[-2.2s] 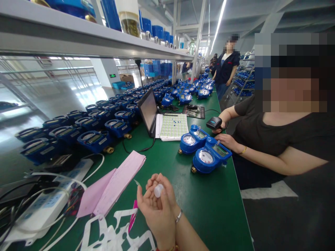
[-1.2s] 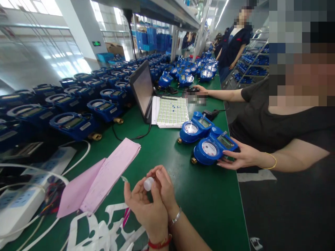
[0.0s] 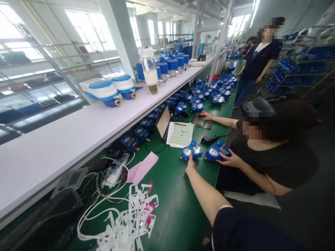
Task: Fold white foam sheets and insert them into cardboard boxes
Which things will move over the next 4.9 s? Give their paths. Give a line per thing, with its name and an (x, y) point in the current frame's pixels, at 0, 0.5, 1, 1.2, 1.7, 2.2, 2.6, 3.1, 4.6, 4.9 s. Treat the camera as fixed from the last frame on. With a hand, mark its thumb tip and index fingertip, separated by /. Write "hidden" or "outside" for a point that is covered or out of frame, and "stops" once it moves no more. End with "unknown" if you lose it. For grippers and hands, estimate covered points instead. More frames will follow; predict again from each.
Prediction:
blue water meter: hidden (191, 151) (181, 182) (169, 238) outside outside outside outside outside outside

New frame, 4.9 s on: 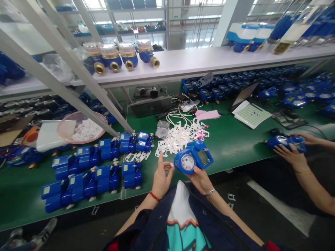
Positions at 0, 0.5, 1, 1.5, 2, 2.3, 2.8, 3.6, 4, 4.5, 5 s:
blue water meter: (193, 158) (186, 169) (194, 169) (207, 172) (190, 192) (184, 192) (177, 195) (181, 169) (176, 165) stops
small white plastic cap: hidden (167, 167) (167, 167) (177, 166) (193, 165) (188, 171) (182, 175) hidden hidden hidden hidden
left hand: (173, 169)/(162, 154) (155, 149)/(153, 143) (161, 151)/(155, 140) (169, 169)/(169, 157) (191, 166)/(187, 146) (187, 176)/(182, 152) (184, 175)/(177, 149) (165, 147)/(157, 137) (167, 153)/(167, 155) (172, 160)/(171, 162) (171, 160)/(171, 162)
right hand: (194, 166)/(192, 155) (188, 184)/(192, 162) (196, 182)/(197, 166) (206, 184)/(213, 169) (198, 199)/(193, 179) (194, 199)/(189, 179) (190, 202)/(187, 174) (187, 182)/(189, 158) (177, 168)/(183, 161) (171, 172)/(179, 163) (171, 172)/(179, 164)

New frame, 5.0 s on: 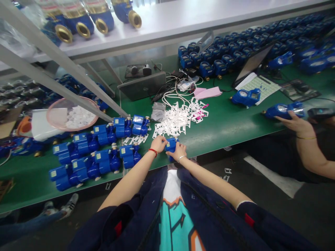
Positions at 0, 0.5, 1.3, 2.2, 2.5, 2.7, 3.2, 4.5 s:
left hand: (167, 142)/(167, 143) (168, 142)/(167, 143) (162, 140)/(156, 138) (160, 128)/(156, 123) (159, 117)/(161, 115) (160, 118)/(161, 117) (163, 116)/(162, 116) (192, 130)/(193, 123)
right hand: (167, 152)/(176, 145) (168, 152)/(176, 145) (173, 150)/(175, 147) (177, 149)/(176, 143) (188, 148)/(186, 145) (195, 146)/(193, 144) (198, 145)/(196, 144) (191, 123)/(190, 130)

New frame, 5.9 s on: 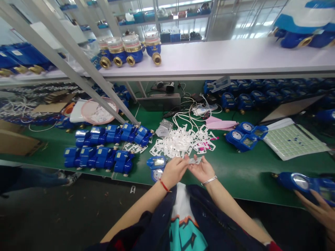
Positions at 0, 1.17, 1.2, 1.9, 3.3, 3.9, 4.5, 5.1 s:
white faceplate label: (194, 160) (154, 162) stops
left hand: (186, 165)/(189, 162) (148, 167)/(147, 167) (149, 167)/(147, 167) (149, 165)/(148, 167) (151, 166)/(149, 167) (151, 165)/(150, 167) (152, 165)/(150, 167) (154, 166)/(147, 160)
right hand: (200, 155)/(196, 156) (159, 162)/(163, 164) (159, 162)/(163, 164) (160, 161)/(163, 163) (162, 161)/(166, 162) (163, 161)/(166, 161) (164, 161)/(167, 161) (160, 164)/(166, 157)

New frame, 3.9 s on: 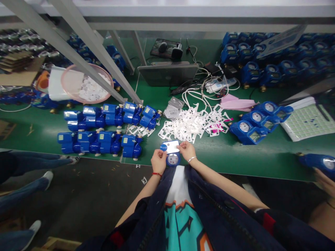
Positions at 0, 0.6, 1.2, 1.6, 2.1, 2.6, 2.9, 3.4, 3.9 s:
blue water meter: (172, 154) (172, 154) (171, 154) (170, 153) (172, 154) (172, 153) (171, 153) (169, 154) (155, 146)
white faceplate label: (170, 147) (171, 147) (169, 147) (169, 147) (170, 147) (170, 147) (170, 148) (170, 147) (153, 139)
left hand: (166, 152)/(164, 153) (167, 151)/(164, 154) (168, 151)/(159, 145) (166, 151)/(164, 145) (170, 152)/(163, 147) (171, 152)/(163, 144) (167, 154)/(164, 144) (154, 160)/(156, 153) (132, 174)/(133, 172)
right hand: (178, 146)/(180, 146) (178, 146)/(181, 146) (173, 149)/(179, 141) (176, 148)/(176, 142) (171, 143)/(175, 140) (176, 155)/(176, 141) (176, 152)/(176, 141) (168, 154)/(171, 151) (150, 146)/(163, 144)

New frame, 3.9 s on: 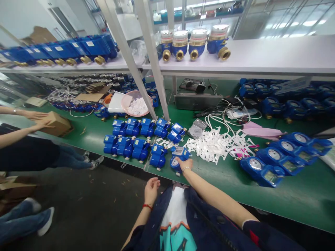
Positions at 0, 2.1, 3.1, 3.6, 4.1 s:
blue water meter: (180, 159) hidden (72, 127) (73, 114) (64, 110)
blue water meter: (119, 128) (115, 125) (79, 123) (78, 112) (76, 111)
white faceplate label: (178, 151) hidden (73, 123) (74, 111) (65, 107)
right hand: (176, 157)/(187, 158) (107, 127)/(122, 126) (77, 124)/(86, 126) (77, 112)/(84, 113) (88, 133)/(95, 135)

